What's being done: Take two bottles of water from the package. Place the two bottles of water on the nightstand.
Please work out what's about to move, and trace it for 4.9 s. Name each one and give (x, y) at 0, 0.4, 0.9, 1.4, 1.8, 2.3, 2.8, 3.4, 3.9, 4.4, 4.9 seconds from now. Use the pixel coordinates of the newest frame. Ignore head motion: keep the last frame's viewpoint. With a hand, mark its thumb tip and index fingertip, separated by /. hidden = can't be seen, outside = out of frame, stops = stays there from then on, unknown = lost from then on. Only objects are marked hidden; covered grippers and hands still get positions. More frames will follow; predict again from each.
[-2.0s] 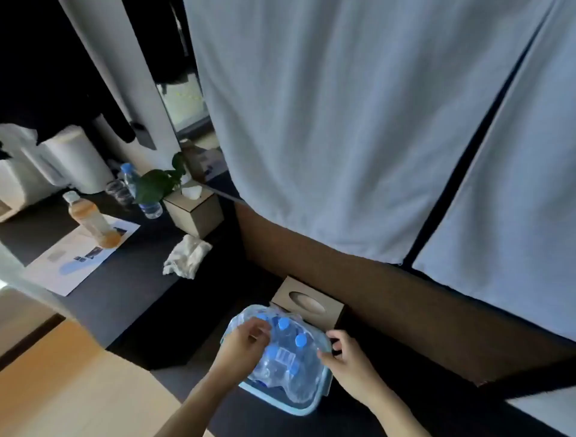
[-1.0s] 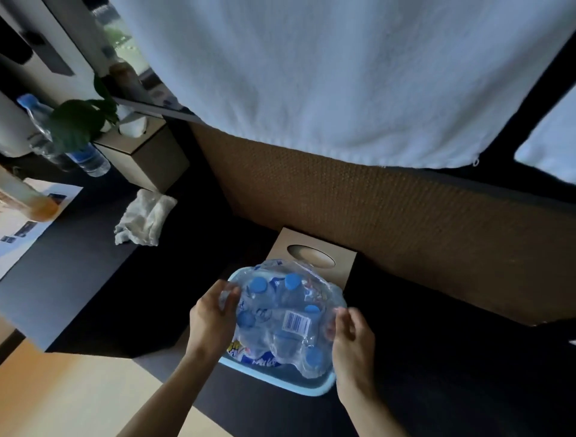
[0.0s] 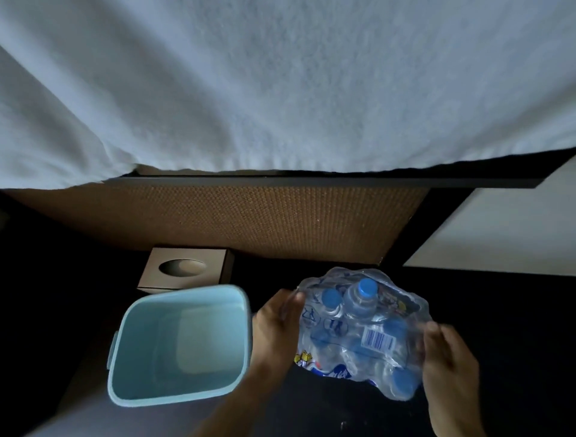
blue-capped water bottle: (329, 308) (337, 317) (333, 315) (334, 312) (335, 313) outside hidden hidden hidden hidden hidden
blue-capped water bottle: (363, 301) (369, 309) (366, 318) (365, 314) (367, 315) outside hidden hidden hidden hidden hidden
left hand: (301, 295)/(298, 317) (307, 305)/(307, 323) (311, 312)/(298, 296) (337, 315)/(331, 284) (340, 314)/(333, 290) outside unknown
right hand: (427, 327)/(412, 336) (430, 336)/(417, 342) (425, 331)/(417, 337) (359, 320)/(376, 307) (361, 324)/(375, 314) outside unknown

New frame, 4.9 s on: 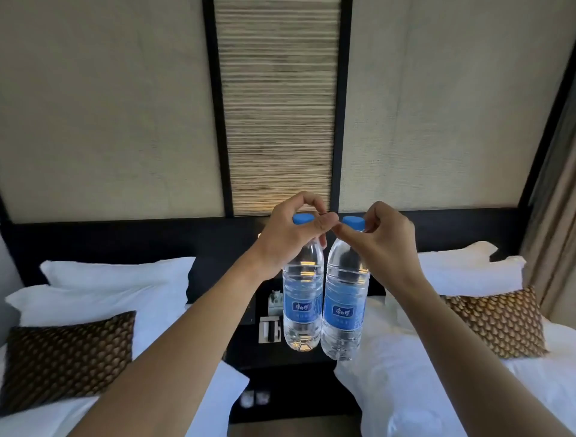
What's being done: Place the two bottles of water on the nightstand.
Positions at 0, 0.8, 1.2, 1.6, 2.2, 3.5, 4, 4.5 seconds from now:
blue-capped water bottle: (302, 288) (325, 218) (332, 269) (321, 298) (313, 296) stops
blue-capped water bottle: (346, 292) (337, 217) (340, 269) (329, 299) (321, 296) stops
left hand: (338, 215)/(325, 214) (331, 201)/(331, 198) (337, 252)/(339, 250) (326, 282)/(326, 281) (316, 281)/(316, 278) stops
right hand: (333, 220)/(365, 232) (333, 203)/(343, 206) (337, 254)/(345, 256) (327, 283)/(332, 285) (318, 280)/(324, 282) (317, 283)/(323, 278) (317, 282)/(323, 285) (318, 283)/(323, 280)

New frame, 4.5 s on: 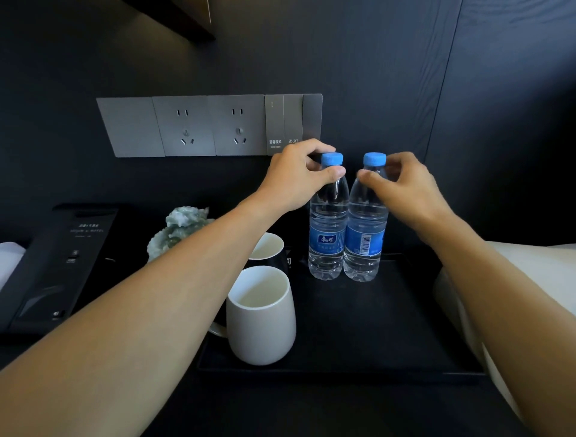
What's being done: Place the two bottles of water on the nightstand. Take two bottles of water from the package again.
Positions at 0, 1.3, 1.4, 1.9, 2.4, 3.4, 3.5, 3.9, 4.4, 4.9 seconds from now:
blue-capped water bottle: (328, 221) (324, 222) (324, 222) (322, 222) (378, 27) hidden hidden hidden hidden hidden
blue-capped water bottle: (366, 222) (361, 223) (360, 223) (359, 222) (438, 27) hidden hidden hidden hidden hidden
left hand: (343, 169)/(334, 152) (334, 172)/(335, 151) (334, 172)/(336, 151) (333, 173)/(334, 148) outside unknown
right hand: (361, 170)/(379, 166) (354, 175)/(383, 169) (354, 174)/(380, 171) (353, 173)/(378, 172) outside unknown

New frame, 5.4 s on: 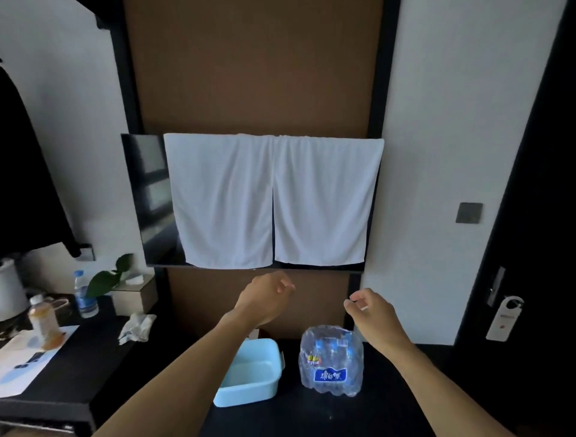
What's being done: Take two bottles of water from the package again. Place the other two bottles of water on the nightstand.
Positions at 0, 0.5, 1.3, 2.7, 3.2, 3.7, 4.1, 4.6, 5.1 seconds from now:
blue-capped water bottle: (319, 356) (319, 356) (320, 352) (354, 261) outside hidden hidden hidden hidden
blue-capped water bottle: (333, 356) (333, 356) (333, 352) (367, 273) outside hidden hidden hidden hidden
left hand: (292, 287)/(296, 289) (318, 297)/(322, 301) (317, 332)/(321, 335) (367, 242)/(365, 241) unknown
right hand: (346, 301)/(348, 298) (340, 296)/(341, 295) (332, 330)/(333, 332) (368, 259)/(374, 260) outside unknown

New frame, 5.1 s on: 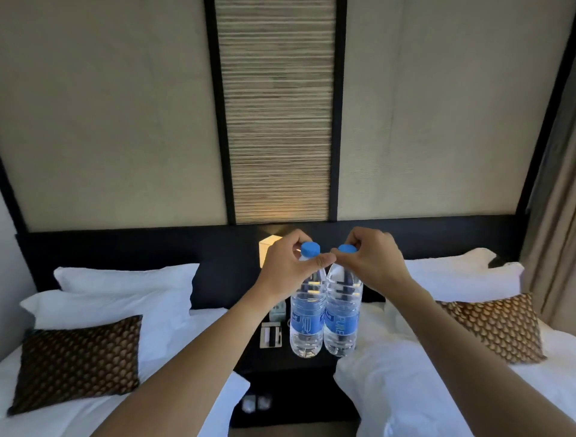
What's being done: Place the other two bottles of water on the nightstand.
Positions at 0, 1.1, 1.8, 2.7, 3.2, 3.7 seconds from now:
blue-capped water bottle: (308, 304) (319, 295) (313, 306) stops
blue-capped water bottle: (343, 304) (329, 296) (321, 306) stops
left hand: (336, 255)/(313, 254) (328, 284)/(319, 283) (320, 295)/(313, 294) (313, 293)/(314, 286) stops
right hand: (330, 253)/(349, 256) (325, 281)/(330, 282) (316, 292)/(322, 292) (317, 295)/(325, 295) stops

